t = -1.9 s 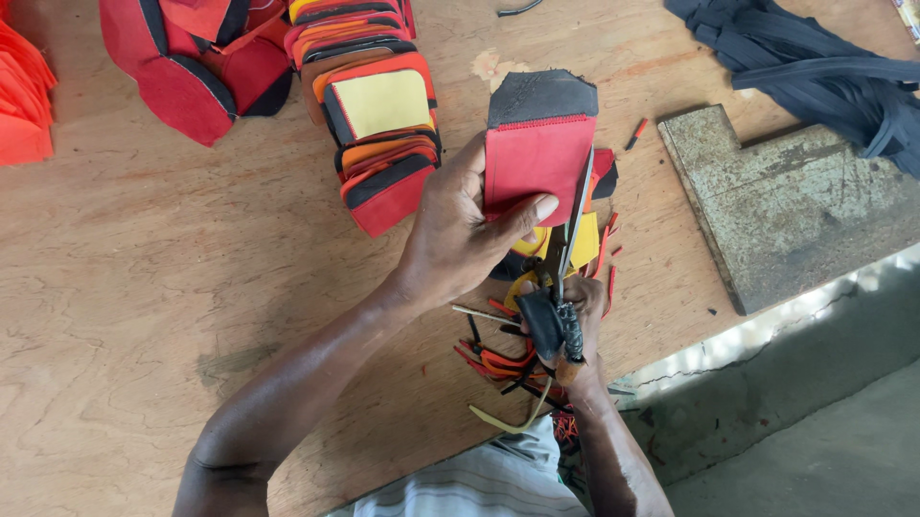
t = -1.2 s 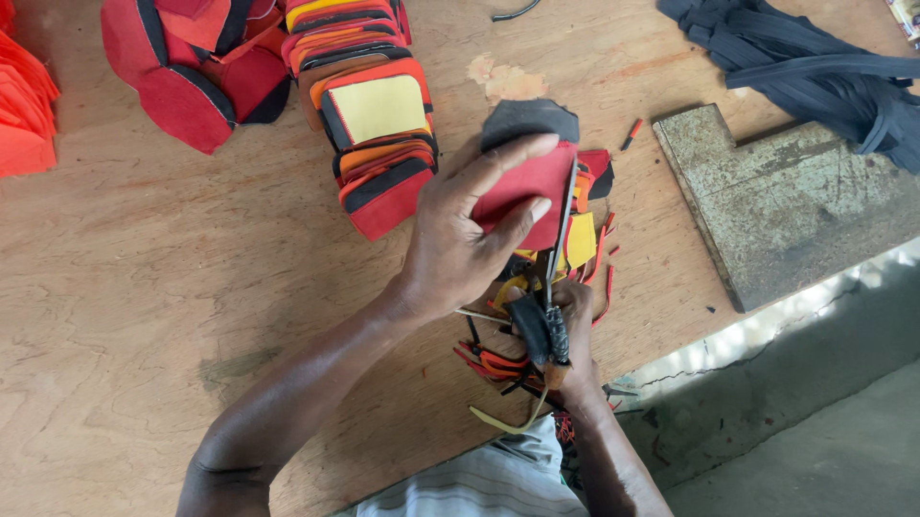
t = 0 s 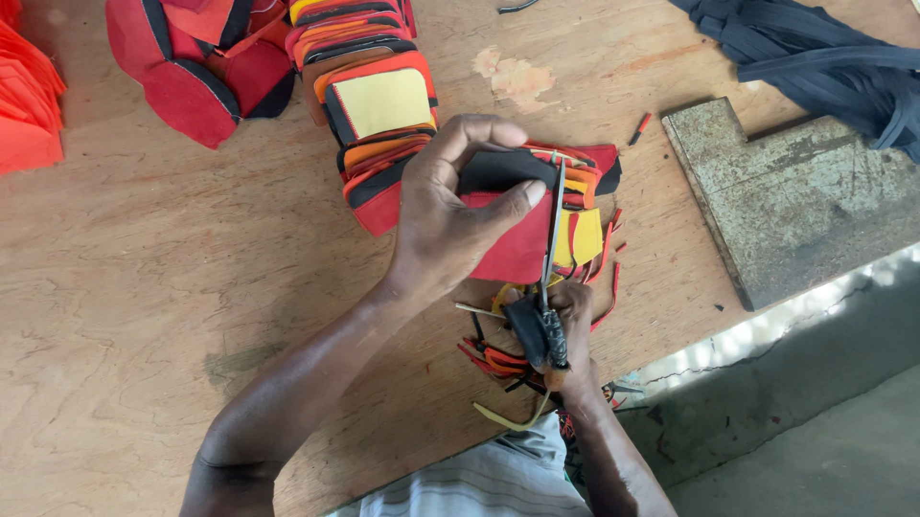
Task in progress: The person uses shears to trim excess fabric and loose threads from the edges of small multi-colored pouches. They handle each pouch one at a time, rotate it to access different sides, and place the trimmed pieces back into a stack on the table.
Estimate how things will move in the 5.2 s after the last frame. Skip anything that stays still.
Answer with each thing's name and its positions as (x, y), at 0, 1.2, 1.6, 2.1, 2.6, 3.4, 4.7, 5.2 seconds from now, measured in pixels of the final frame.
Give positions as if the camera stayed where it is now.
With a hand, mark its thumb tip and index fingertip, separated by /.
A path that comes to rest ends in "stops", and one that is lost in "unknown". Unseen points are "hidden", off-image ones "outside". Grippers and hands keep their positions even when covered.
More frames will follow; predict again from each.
red and black fabric pouch: (512, 223) (511, 226) (524, 225) (542, 243) (536, 240) (517, 222) (493, 229) (487, 231)
large shears with wrapped handles: (546, 276) (544, 276) (554, 273) (573, 251) (575, 251) (563, 261) (549, 272) (544, 275)
left hand: (537, 188)/(509, 128) (538, 198)/(506, 143) (538, 189)/(543, 177) (563, 209)/(566, 192) (572, 210)/(574, 190) (557, 207)/(560, 184) (529, 227)/(513, 211) (524, 233)/(500, 213)
right hand: (511, 301)/(546, 297) (528, 295)/(520, 295) (517, 298)/(538, 277) (530, 288)/(563, 242) (541, 283)/(568, 265) (525, 289)/(552, 302) (524, 307)/(554, 293) (522, 304)/(547, 312)

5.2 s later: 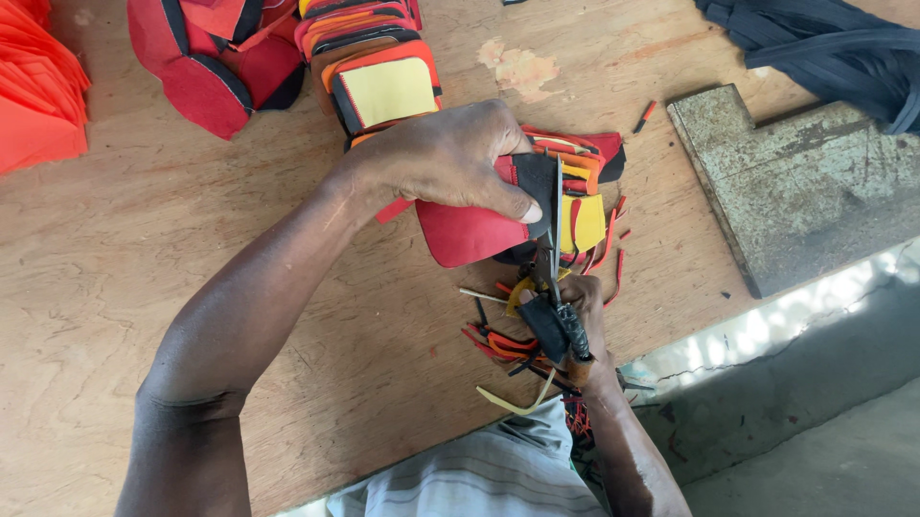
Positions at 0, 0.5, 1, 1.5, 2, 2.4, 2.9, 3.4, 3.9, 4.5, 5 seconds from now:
red and black fabric pouch: (489, 215) (479, 224) (486, 234) (534, 176) (519, 84) (528, 94) (534, 99) (527, 104) (524, 108) (526, 112) (544, 125)
large shears with wrapped handles: (549, 264) (545, 271) (551, 272) (573, 256) (555, 251) (551, 245) (554, 243) (549, 249) (547, 250) (547, 252) (562, 244)
left hand: (525, 217)/(502, 199) (524, 211)/(514, 204) (536, 226)/(527, 209) (521, 183)/(527, 142) (525, 139)/(523, 92) (543, 153)/(540, 99) (545, 157)/(545, 102) (548, 152)/(521, 130) (549, 154)/(519, 135) (549, 157)/(525, 136) (551, 166)/(553, 134)
right hand: (526, 293)/(552, 301) (515, 299)/(541, 323) (525, 294)/(553, 306) (532, 282)/(535, 301) (518, 284)/(521, 280) (512, 269)/(517, 262) (517, 272)/(531, 267) (514, 294)/(555, 264) (518, 288)/(556, 276) (515, 303)/(556, 282) (524, 277)/(558, 268)

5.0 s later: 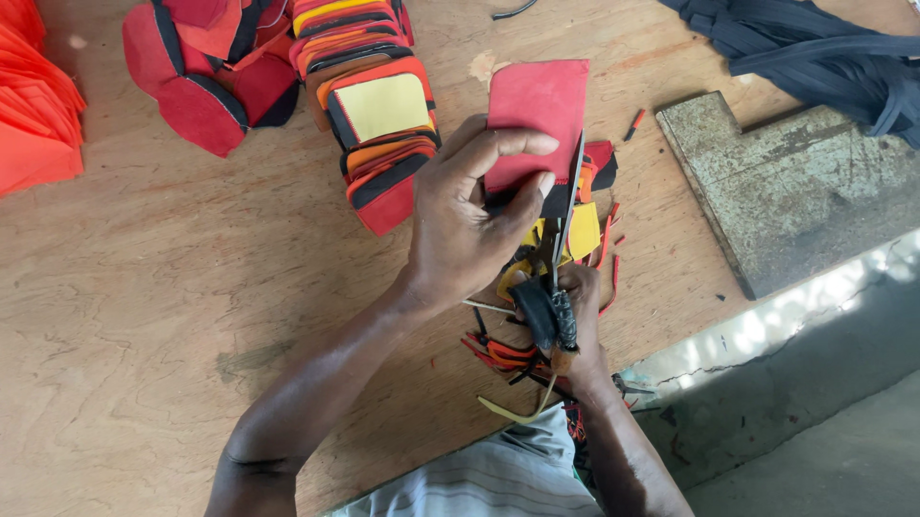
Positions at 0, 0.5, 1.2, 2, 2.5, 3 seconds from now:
red and black fabric pouch: (536, 136) (557, 150) (556, 157) (554, 186) (558, 200) (503, 163)
large shears with wrapped handles: (558, 251) (570, 243) (567, 244) (571, 245) (577, 250) (603, 262)
left hand: (544, 176)/(546, 145) (562, 197)/(568, 140) (564, 202)/(573, 136) (569, 217)/(578, 147) (573, 229)/(585, 162) (485, 175)/(501, 95)
right hand: (522, 285)/(555, 275) (523, 264)/(527, 271) (528, 268)/(528, 284) (533, 283)/(580, 268) (536, 289)/(542, 293) (562, 282)/(569, 292)

